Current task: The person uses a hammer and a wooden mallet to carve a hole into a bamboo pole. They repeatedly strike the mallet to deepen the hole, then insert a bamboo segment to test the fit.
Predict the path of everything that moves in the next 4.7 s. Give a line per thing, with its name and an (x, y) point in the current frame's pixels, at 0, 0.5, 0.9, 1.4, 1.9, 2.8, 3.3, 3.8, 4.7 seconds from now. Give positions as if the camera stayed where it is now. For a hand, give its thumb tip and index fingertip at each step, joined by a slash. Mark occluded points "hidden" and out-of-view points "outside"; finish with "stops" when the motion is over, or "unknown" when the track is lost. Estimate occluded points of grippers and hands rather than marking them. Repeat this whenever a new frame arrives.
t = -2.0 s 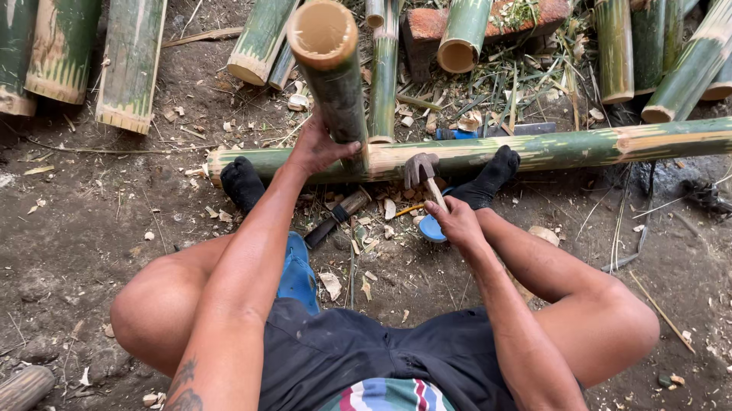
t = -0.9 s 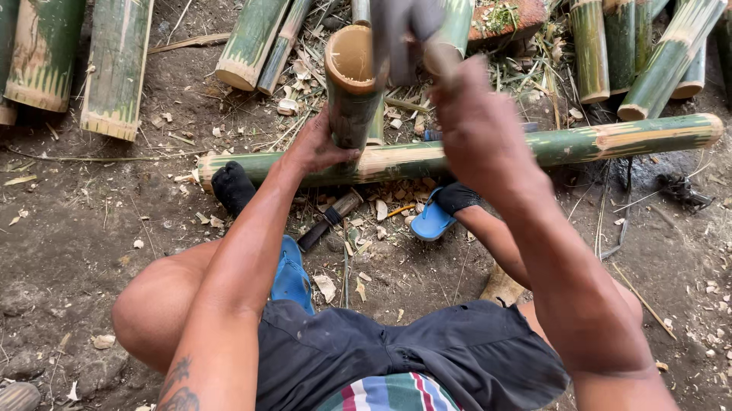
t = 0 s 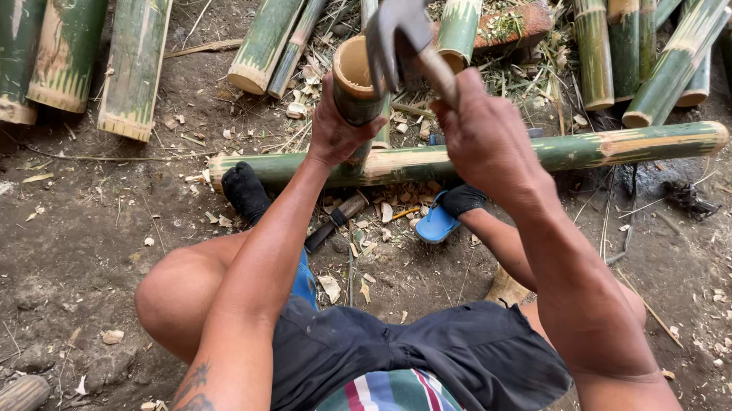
claw hammer: (426, 59) (396, 233) (378, 246) stops
tapered green bamboo segment: (360, 108) (353, 102) (339, 88) (357, 87) (353, 87) (360, 166) (367, 161) (375, 113) (324, 76)
yellow pencil: (404, 213) (404, 213) (404, 213) hidden hidden (342, 141) (367, 147) (370, 143) (377, 131)
left hand: (387, 123)/(347, 70) (382, 121)/(339, 69) (372, 130)/(331, 69) (383, 138)/(358, 68) (381, 140)/(358, 69) (371, 233)/(385, 178) (372, 232)/(383, 172) (407, 164)/(368, 99) unknown
right hand: (448, 109)/(461, 110) (394, 241)/(399, 238) (399, 229)/(399, 221) (354, 204)/(351, 190) (368, 197)/(367, 194) (340, 157)/(345, 160) (357, 158)/(358, 160) (373, 155)/(363, 155) (358, 166)/(379, 138)

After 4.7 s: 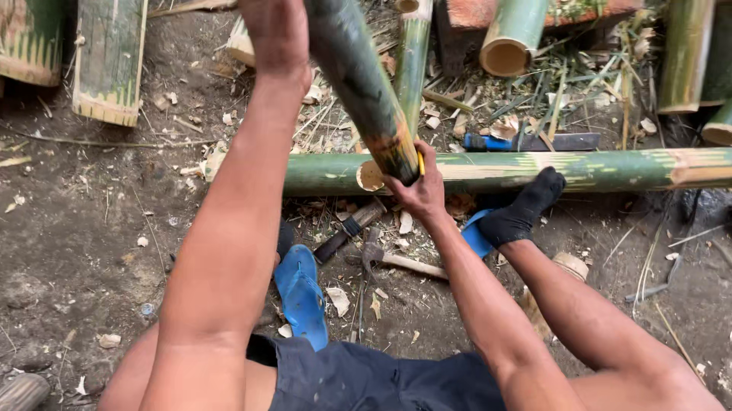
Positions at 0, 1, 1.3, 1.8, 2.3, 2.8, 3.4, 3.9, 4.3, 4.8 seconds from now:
claw hammer: (399, 261) (399, 261) (407, 267) (452, 228) (452, 237) (431, 277) (426, 288) (402, 283) (407, 278) (401, 262)
wooden-handled chisel: (349, 229) (347, 172) (367, 119) (377, 208) (377, 202) (375, 198) (372, 191) (371, 203) (368, 195) (366, 190)
yellow pencil: (421, 163) (423, 228) stops
right hand: (388, 182)/(415, 145) (423, 253)/(415, 234) (406, 268)/(407, 257) (438, 231)/(446, 234) (445, 247)/(457, 250) (416, 274)/(429, 273) (414, 291)/(428, 283) (393, 302)/(409, 286) (396, 288)/(420, 279) (389, 272)/(410, 264)

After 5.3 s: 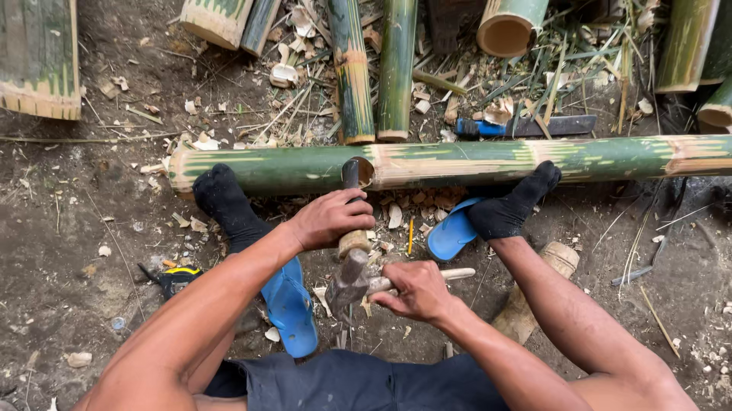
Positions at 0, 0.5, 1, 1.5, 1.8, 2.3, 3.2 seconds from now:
claw hammer: (384, 282) (384, 273) (384, 248) (377, 276) (373, 266) (369, 277) (378, 268)
wooden-handled chisel: (353, 211) (350, 210) (352, 197) (343, 204) stops
left hand: (356, 231)/(370, 222) (353, 228)/(364, 219) (356, 222)/(365, 210) (337, 218)/(355, 212) (339, 216)/(356, 210) (334, 217)/(351, 209) (339, 216)/(358, 210)
right hand: (370, 297)/(401, 282) (371, 283)/(402, 275) (368, 274)/(397, 265) (363, 292)/(393, 278) (360, 280)/(390, 271) (357, 287)/(388, 277) (366, 280)/(397, 271)

